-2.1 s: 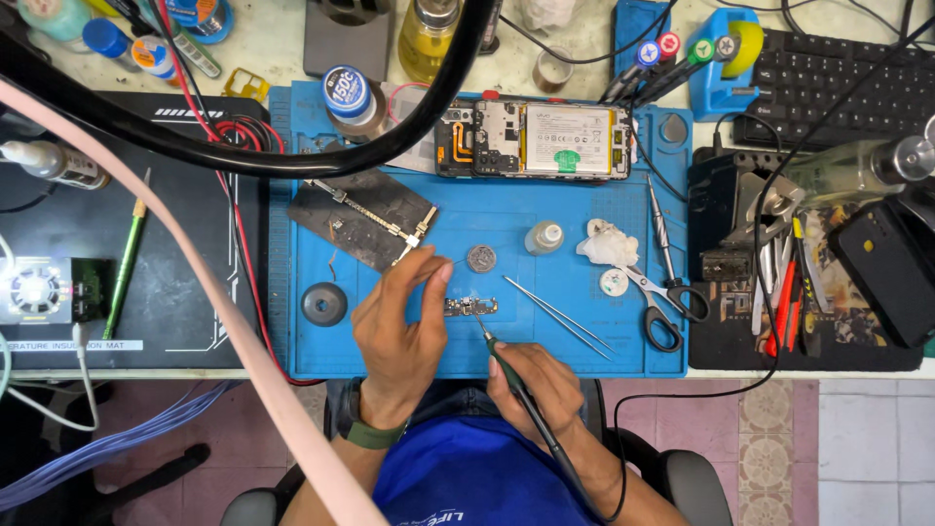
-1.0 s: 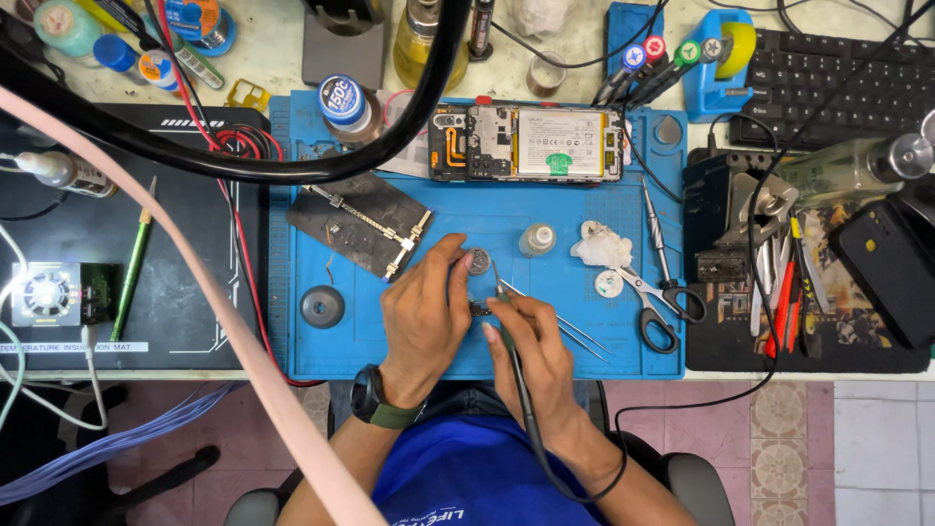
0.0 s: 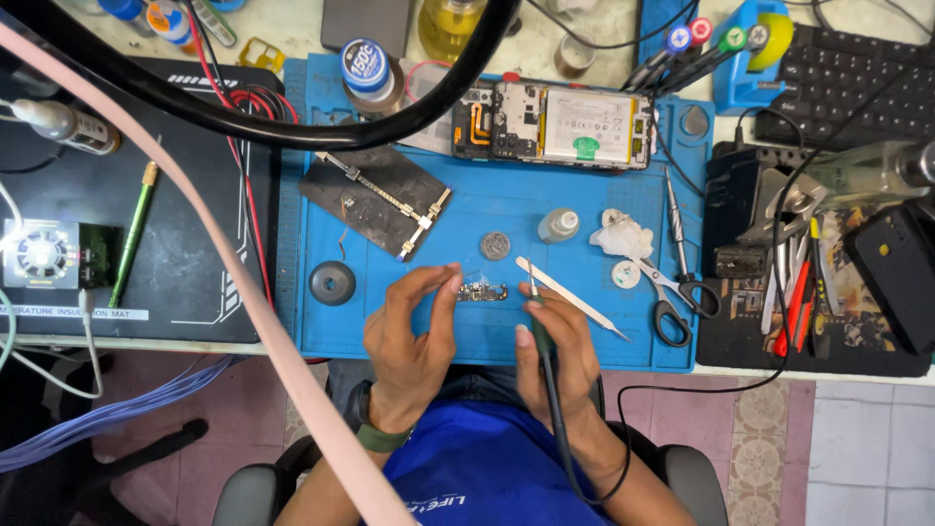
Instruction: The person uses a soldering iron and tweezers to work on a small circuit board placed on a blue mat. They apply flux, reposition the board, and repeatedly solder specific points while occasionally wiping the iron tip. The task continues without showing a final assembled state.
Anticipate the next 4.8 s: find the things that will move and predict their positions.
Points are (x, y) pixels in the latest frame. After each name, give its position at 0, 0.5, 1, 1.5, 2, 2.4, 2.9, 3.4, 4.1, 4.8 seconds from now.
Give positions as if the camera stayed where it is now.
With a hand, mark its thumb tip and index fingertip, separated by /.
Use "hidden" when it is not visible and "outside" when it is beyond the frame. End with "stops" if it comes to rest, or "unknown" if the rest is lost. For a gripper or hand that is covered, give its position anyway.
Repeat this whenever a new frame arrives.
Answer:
green-handled soldering iron: (546, 365) (540, 376) (536, 373) (533, 372) (535, 376) (547, 382) (551, 388) (555, 401) (589, 397) (545, 382)
small circuit board: (482, 292) (478, 295) (481, 297) (482, 297) (481, 299) (478, 298) (489, 299) (489, 299) (495, 301) (502, 299)
thin wire pin with ring end: hidden hidden hidden hidden hidden hidden hidden (505, 226) (484, 218) (484, 218)
left hand: (455, 282)/(438, 272) (447, 301)/(430, 296) (452, 300)/(439, 296) (454, 301)/(440, 296) (453, 305)/(441, 298) (445, 304)/(425, 294) (478, 261)/(474, 250) (483, 225)/(479, 194) (478, 312)/(476, 288) (482, 319)/(478, 287)
right hand: (522, 325)/(533, 305) (506, 338)/(514, 325) (501, 337)/(509, 323) (500, 338)/(508, 323) (499, 339)/(508, 325) (513, 341)/(521, 326) (519, 342)/(530, 329) (526, 354)/(535, 338) (543, 347)/(555, 331) (511, 345)/(523, 327)

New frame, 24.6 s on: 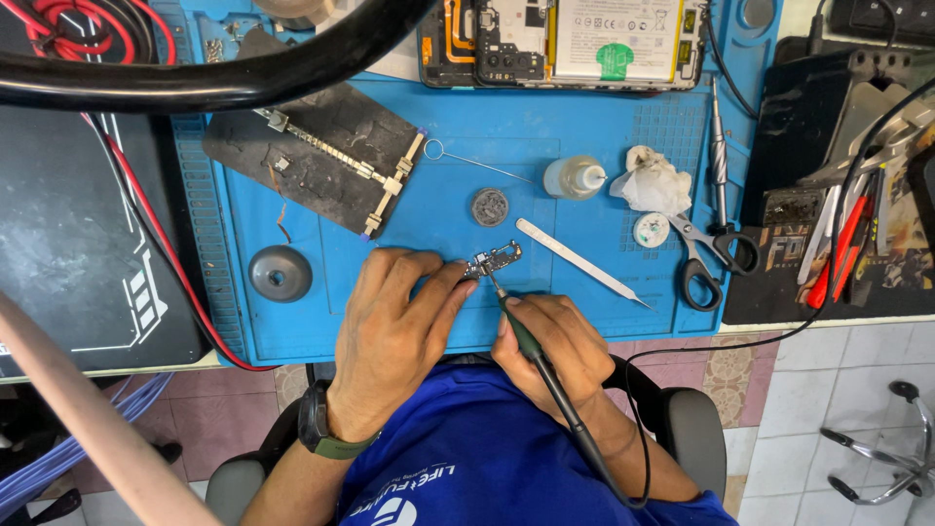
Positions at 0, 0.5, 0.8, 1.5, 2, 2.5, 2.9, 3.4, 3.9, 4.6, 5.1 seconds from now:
green-handled soldering iron: (541, 361) (539, 361) (538, 361) (538, 362) (543, 366) (588, 357) (575, 352) (555, 360) (544, 357) stops
right hand: (501, 315)/(517, 300) (499, 314)/(515, 299) (499, 315)/(514, 300) (500, 314)/(515, 301) (504, 319)/(520, 305) (546, 313)/(563, 296) (523, 312)/(536, 293) (507, 314)/(523, 298) (501, 312)/(513, 296) stops

